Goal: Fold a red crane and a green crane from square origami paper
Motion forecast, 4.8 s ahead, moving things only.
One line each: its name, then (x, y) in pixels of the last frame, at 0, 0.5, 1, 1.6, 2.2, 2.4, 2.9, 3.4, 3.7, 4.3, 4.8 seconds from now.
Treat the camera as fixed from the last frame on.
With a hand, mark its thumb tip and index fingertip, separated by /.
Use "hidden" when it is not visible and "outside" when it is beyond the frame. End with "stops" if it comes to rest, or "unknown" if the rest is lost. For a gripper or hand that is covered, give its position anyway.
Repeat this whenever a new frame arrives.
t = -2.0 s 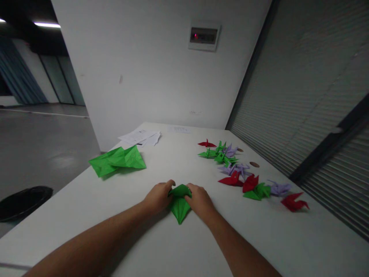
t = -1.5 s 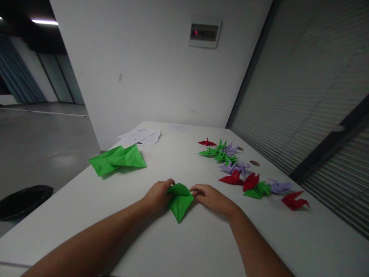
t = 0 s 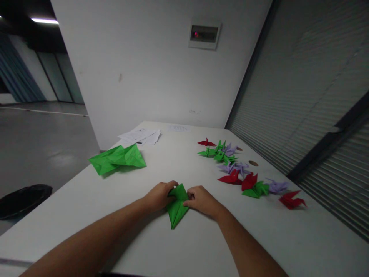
left hand: (172, 198)/(178, 188) (173, 198)/(179, 189) (172, 198)/(179, 191) (172, 199)/(178, 192) (172, 198)/(176, 194) (173, 198)/(175, 195) (173, 198)/(175, 195) (173, 198)/(178, 193) (173, 198)/(179, 192) stops
right hand: (184, 205)/(190, 204) (183, 206)/(186, 205) (182, 211)/(183, 201) (178, 220)/(182, 198) (181, 196)/(187, 201) (180, 193)/(183, 199) (181, 190)/(180, 191) (183, 194)/(185, 197) (183, 198)/(188, 200) (179, 212)/(185, 197) (178, 223)/(181, 192)

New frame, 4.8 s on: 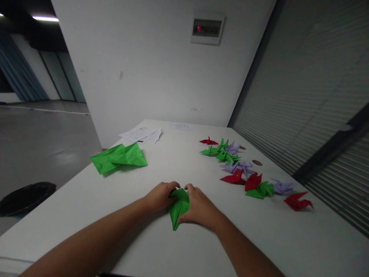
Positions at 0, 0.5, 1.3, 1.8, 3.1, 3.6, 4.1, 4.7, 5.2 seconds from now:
partly folded green origami paper: (179, 205) (180, 206) (179, 205) (179, 206) (179, 206) (178, 206) (179, 207) (185, 204) (187, 201)
left hand: (173, 199)/(181, 190) (173, 199)/(181, 190) (173, 199)/(176, 196) (174, 198)/(175, 197) (173, 199)/(177, 197) (173, 199)/(178, 196) (173, 199)/(178, 196) (176, 209)/(180, 197) (173, 203)/(180, 197)
right hand: (179, 224)/(183, 192) (186, 214)/(186, 195) (185, 196)/(187, 201) (184, 192)/(183, 194) (184, 208)/(189, 198) (177, 225)/(179, 185) (185, 213)/(183, 198) (190, 197)/(191, 197) (189, 196)/(192, 192)

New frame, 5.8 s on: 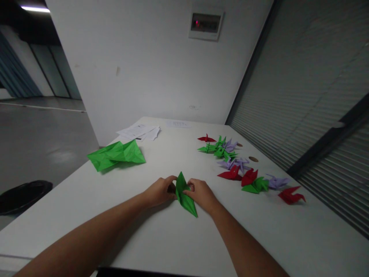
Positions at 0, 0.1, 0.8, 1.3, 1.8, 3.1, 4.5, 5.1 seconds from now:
left hand: (176, 198)/(180, 183) (175, 197)/(179, 178) (176, 197)/(181, 189) (175, 195)/(178, 181) (176, 195)/(176, 200) (182, 238)/(188, 207) (175, 220)/(185, 207) (174, 205)/(179, 192)

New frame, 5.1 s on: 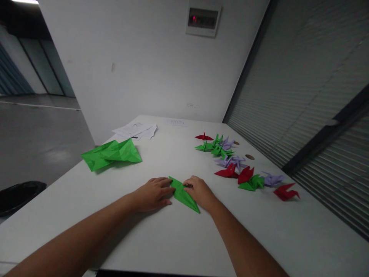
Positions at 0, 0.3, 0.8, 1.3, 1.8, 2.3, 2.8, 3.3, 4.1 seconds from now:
left hand: (170, 204)/(176, 191) (171, 200)/(174, 184) (171, 207)/(178, 195) (176, 219)/(182, 204) (184, 239)/(191, 218) (186, 250)/(195, 225) (183, 226)/(189, 210) (176, 204)/(178, 194) (174, 204)/(178, 194)

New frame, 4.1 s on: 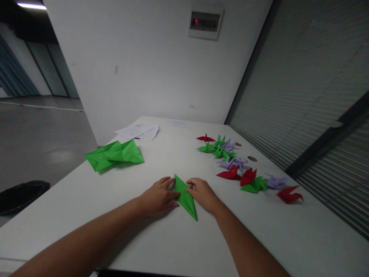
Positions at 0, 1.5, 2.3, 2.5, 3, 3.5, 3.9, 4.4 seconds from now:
partly folded green origami paper: (185, 197) (177, 201) (178, 201) (178, 201) (177, 201) (177, 202) (177, 202) (176, 199)
left hand: (176, 205)/(180, 195) (167, 193)/(174, 197) (171, 199)/(171, 200) (172, 199)/(171, 199) (173, 207)/(174, 196) (169, 210)/(177, 195) (171, 194)/(175, 198) (170, 188)/(173, 190)
right hand: (188, 191)/(185, 186) (188, 196)/(179, 198) (188, 198)/(183, 201) (190, 198)/(184, 202) (185, 201)/(182, 200) (186, 203)/(181, 201) (185, 199)/(180, 199) (186, 193)/(182, 195)

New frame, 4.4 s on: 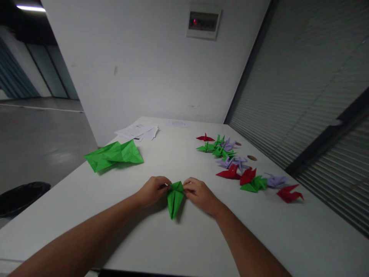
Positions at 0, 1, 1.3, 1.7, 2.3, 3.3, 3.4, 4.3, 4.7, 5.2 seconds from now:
partly folded green origami paper: (175, 199) (180, 184) (179, 185) (178, 193) (177, 191) (180, 191) (179, 191) (179, 191) (178, 192) (179, 194)
left hand: (169, 188)/(172, 189) (175, 191)/(175, 181) (176, 190)/(173, 180) (171, 190)/(176, 188) (171, 189)/(171, 178) (170, 199)/(175, 200) (169, 198)/(174, 199) (171, 198)/(174, 187) stops
right hand: (185, 193)/(181, 195) (182, 189)/(181, 184) (182, 190)/(181, 184) (184, 189)/(185, 174) (183, 196)/(180, 188) (185, 199)/(179, 189) (185, 198)/(179, 190) (186, 197)/(182, 191) (189, 195)/(184, 193) (190, 195)/(185, 196)

